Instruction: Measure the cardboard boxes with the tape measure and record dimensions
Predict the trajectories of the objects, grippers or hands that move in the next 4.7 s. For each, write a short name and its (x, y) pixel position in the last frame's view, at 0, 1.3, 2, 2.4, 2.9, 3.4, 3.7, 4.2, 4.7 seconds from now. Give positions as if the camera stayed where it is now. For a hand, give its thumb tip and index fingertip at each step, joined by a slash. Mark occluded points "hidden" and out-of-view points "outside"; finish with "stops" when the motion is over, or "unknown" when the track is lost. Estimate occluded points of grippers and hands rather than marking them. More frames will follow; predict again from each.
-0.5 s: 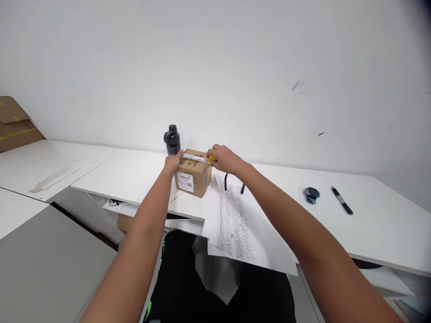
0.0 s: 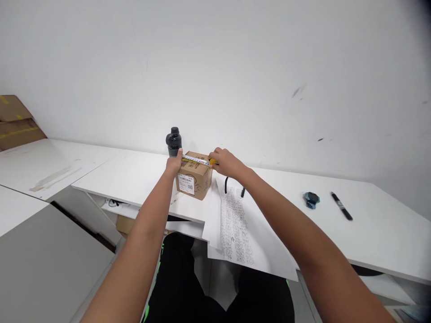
small cardboard box with yellow tape: (195, 176) hidden (198, 187) (200, 186) (201, 186) (191, 191) (183, 196) stops
yellow tape measure: (213, 161) (215, 165) (215, 173) (218, 177) (219, 176) (219, 168) (202, 180) (202, 183) (204, 184)
right hand: (213, 166)/(208, 161) (215, 168)/(212, 165) (213, 176)/(213, 171) (214, 179)/(213, 175) (214, 178)/(213, 174) (213, 171)/(211, 166) (197, 184)/(194, 179) (198, 185)/(195, 181) (200, 187)/(196, 182)

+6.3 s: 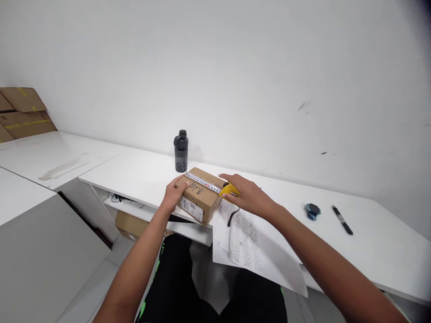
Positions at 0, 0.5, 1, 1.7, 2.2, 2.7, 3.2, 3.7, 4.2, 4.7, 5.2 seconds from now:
small cardboard box with yellow tape: (200, 196) (200, 197) (201, 196) (198, 195) (200, 179) (201, 173) stops
yellow tape measure: (229, 190) (224, 193) (225, 190) (216, 181) (224, 198) (247, 182) (239, 181) stops
slim black pen: (259, 191) (259, 191) (259, 191) (259, 191) (259, 191) (259, 191) (277, 178) (272, 187) stops
left hand: (188, 183)/(185, 176) (187, 182)/(184, 175) (187, 183)/(184, 175) (186, 181)/(179, 175) (200, 175)/(192, 164) (249, 179)/(240, 170) (239, 176)/(235, 170) stops
right hand: (226, 194)/(219, 178) (223, 196)/(218, 188) (223, 195)/(218, 179) (214, 183)/(209, 172) (224, 185)/(233, 179) (270, 182)/(268, 174) (270, 180)/(266, 183) (258, 182)/(258, 193) stops

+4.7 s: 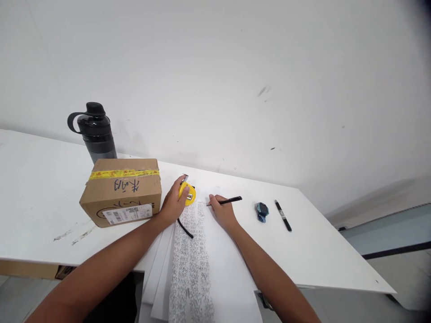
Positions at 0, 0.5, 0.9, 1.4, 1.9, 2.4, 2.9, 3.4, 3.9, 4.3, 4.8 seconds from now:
yellow tape measure: (188, 194) (189, 195) (189, 196) (189, 196) (188, 196) (188, 197) (192, 198) (191, 192) (190, 188) (151, 117) (177, 140)
slim black pen: (226, 201) (227, 201) (226, 201) (227, 201) (227, 201) (227, 201) (228, 202) (227, 209) (204, 209) stops
left hand: (188, 187)/(185, 177) (189, 188)/(187, 176) (190, 189)/(190, 179) (188, 188)/(188, 178) (187, 189)/(188, 178) (187, 188)/(188, 178) (193, 196)/(197, 181) (193, 196)/(198, 181) unknown
right hand: (210, 196)/(210, 207) (211, 195)/(210, 207) (211, 196)/(210, 207) (212, 195)/(211, 207) (213, 195)/(213, 206) (212, 196)/(212, 208) (213, 194)/(212, 206) (212, 197)/(210, 197) (208, 188)/(197, 177) (197, 147)/(169, 104) (172, 162)/(186, 119)

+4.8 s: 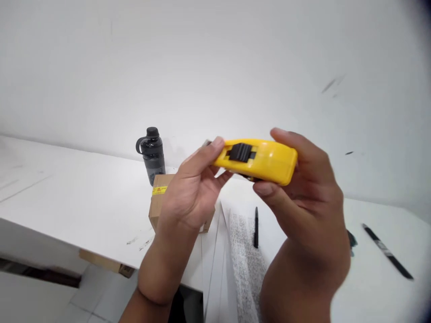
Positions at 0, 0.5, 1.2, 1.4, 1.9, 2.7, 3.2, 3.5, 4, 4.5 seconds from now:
small cardboard box with yellow tape: (165, 203) (165, 203) (165, 203) (165, 203) (176, 201) (184, 208) (164, 205) (188, 220) stops
yellow tape measure: (257, 161) (228, 179) (214, 178) (213, 189) (187, 225) (210, 186) (205, 162) (205, 169) (175, 190) (163, 194)
left hand: (211, 141)/(222, 140) (140, 181)/(130, 194) (159, 175)/(151, 186) (159, 142)/(163, 149) (193, 171)/(185, 178) (193, 170)/(184, 180) (151, 170)/(152, 181) (162, 221)/(157, 202) (164, 221)/(160, 201) (139, 199)/(154, 192)
right hand: (256, 186)/(273, 140) (241, 185)/(230, 175) (232, 190)/(226, 179) (237, 204)/(228, 188) (188, 238)/(195, 235) (215, 187)/(217, 168) (215, 158)/(213, 148) (222, 150)/(204, 158) (171, 191)/(178, 166) (163, 197)/(161, 174)

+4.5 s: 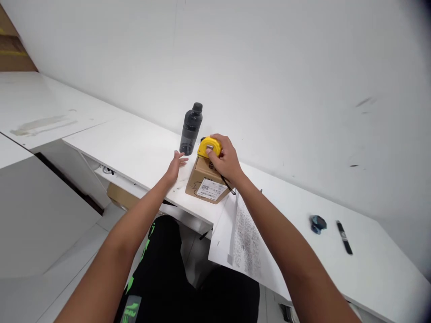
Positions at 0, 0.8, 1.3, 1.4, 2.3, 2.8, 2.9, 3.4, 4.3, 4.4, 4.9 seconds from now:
small cardboard box with yellow tape: (207, 179) (210, 181) (210, 180) (210, 180) (209, 171) stops
yellow tape measure: (209, 148) (211, 148) (212, 148) (211, 149) (238, 182) (233, 181) (233, 182) (230, 187) (242, 185) stops
left hand: (181, 152)/(187, 151) (206, 166)/(199, 146) (204, 164)/(200, 150) (204, 163)/(200, 150) (202, 161)/(198, 150) stops
right hand: (211, 149)/(210, 135) (203, 154)/(212, 132) (204, 153)/(206, 138) (205, 154)/(206, 139) (236, 186)/(235, 174) (230, 186)/(228, 175) (229, 188)/(227, 176) (227, 192)/(225, 180) (236, 188)/(241, 181) stops

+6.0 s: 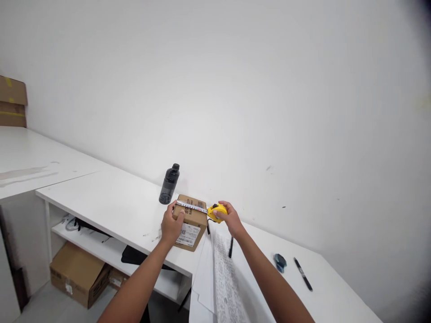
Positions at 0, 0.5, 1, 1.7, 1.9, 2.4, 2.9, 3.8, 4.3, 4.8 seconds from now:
small cardboard box with yellow tape: (189, 223) (190, 229) (190, 229) (194, 212) (196, 207) (202, 198) (206, 199) stops
yellow tape measure: (217, 213) (186, 199) (185, 198) (245, 244) (246, 243) (248, 242) (252, 239) (228, 228) stops
slim black pen: (231, 247) (231, 247) (231, 247) (231, 247) (231, 247) (231, 247) (231, 247) (244, 250) (259, 243) (255, 240)
left hand: (181, 210)/(176, 200) (180, 211)/(176, 200) (181, 211)/(176, 199) (186, 201)/(186, 194) (189, 195)/(190, 190) (196, 188)/(196, 183) (248, 241)/(242, 236) (227, 219)/(230, 222) stops
right hand: (215, 211)/(218, 203) (182, 200)/(184, 190) (182, 201)/(184, 188) (244, 238)/(250, 239) (246, 238)/(251, 241) (250, 236)/(257, 240) (257, 239)/(256, 235) (242, 239)/(239, 232) (250, 230)/(246, 239) (242, 232)/(243, 242)

